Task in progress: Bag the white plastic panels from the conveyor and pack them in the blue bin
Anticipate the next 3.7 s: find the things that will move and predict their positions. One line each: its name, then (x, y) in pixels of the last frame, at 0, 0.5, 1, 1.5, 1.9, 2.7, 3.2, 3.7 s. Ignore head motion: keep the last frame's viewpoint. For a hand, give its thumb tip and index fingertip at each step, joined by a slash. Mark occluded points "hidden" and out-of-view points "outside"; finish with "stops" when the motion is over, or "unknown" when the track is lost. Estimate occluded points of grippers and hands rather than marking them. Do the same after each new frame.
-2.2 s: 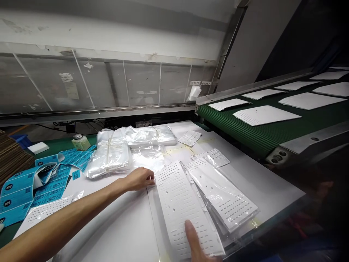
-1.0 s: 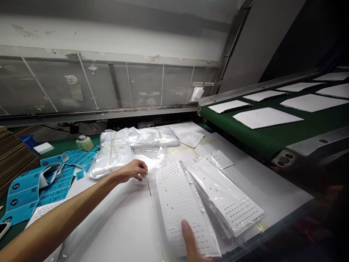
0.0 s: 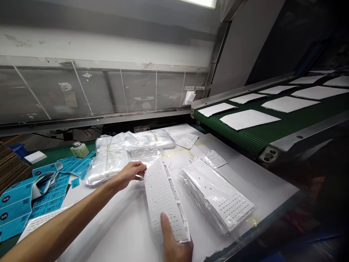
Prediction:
stack of white slotted plastic panels: (165, 202) (161, 194) (151, 196) (134, 210) (118, 207) (121, 219) (123, 221) (127, 218)
clear plastic bag: (150, 164) (153, 166) (150, 174) (140, 179) (119, 190) (120, 205) (126, 207) (128, 206)
left hand: (147, 165)/(147, 171) (142, 167)/(141, 172) (138, 168)/(137, 173) (119, 170)/(131, 177) (107, 192)/(114, 177) (112, 232)/(114, 196) (113, 234)/(113, 194) (114, 225)/(122, 215)
right hand: (166, 213)/(170, 212) (167, 194)/(167, 190) (154, 200)/(157, 194) (144, 227)/(135, 212) (139, 202)/(146, 180) (151, 189)/(149, 203) (157, 199)/(152, 209) (136, 219)/(146, 194)

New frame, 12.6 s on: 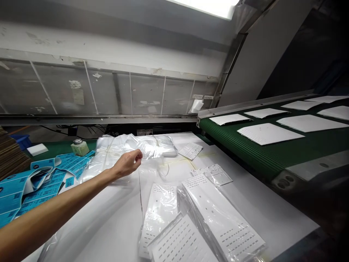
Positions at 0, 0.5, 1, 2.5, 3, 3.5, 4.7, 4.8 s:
stack of white slotted plastic panels: hidden (167, 203) (145, 185) (151, 186) (146, 177) (142, 189) (105, 229) (107, 234)
clear plastic bag: (147, 151) (149, 151) (146, 151) (152, 154) (146, 163) (141, 184) (105, 229) (106, 237)
left hand: (140, 157)/(143, 157) (142, 155)/(143, 158) (142, 157)/(142, 161) (147, 161)/(144, 164) (143, 169)/(144, 171) (128, 216)/(135, 214) (103, 222)/(106, 214) (107, 215)/(114, 208)

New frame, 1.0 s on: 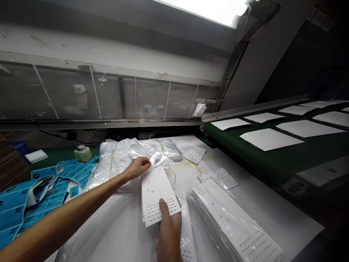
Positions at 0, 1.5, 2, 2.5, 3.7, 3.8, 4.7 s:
stack of white slotted plastic panels: (158, 195) (166, 196) (159, 187) (158, 200) (123, 248) (127, 253) (173, 240)
clear plastic bag: (154, 158) (161, 161) (156, 171) (157, 195) (123, 248) (126, 257) (172, 243)
left hand: (151, 164)/(151, 168) (156, 168)/(152, 171) (153, 177)/(154, 180) (147, 231)/(155, 229) (122, 240)/(121, 229) (126, 232)/(130, 222) (167, 233)/(162, 218)
right hand: (166, 198)/(173, 192) (174, 202)/(173, 197) (164, 186)/(163, 183) (164, 214)/(168, 207) outside/(149, 242) outside/(160, 243) (177, 241)/(183, 216)

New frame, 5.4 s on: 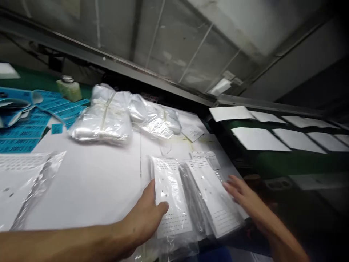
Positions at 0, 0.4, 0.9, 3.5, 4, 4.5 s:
stack of white slotted plastic panels: (171, 196) (215, 221) stops
clear plastic bag: (172, 204) (215, 221) stops
white slotted plastic panel: (260, 139) (260, 139) (258, 146) hidden (147, 158) (136, 160)
white slotted plastic panel: (231, 113) (231, 113) (236, 109) hidden (145, 160) (136, 162)
clear plastic bag: (157, 127) (157, 127) hidden (159, 135) (157, 122) (158, 124)
left hand: (167, 201)/(165, 181) (192, 154)/(185, 138) (224, 115)/(236, 107) (157, 141)/(149, 145) (157, 134)/(151, 137) (159, 129)/(152, 133)
right hand: (223, 186)/(223, 179) (265, 162)/(243, 159) (270, 149)/(264, 146) unknown

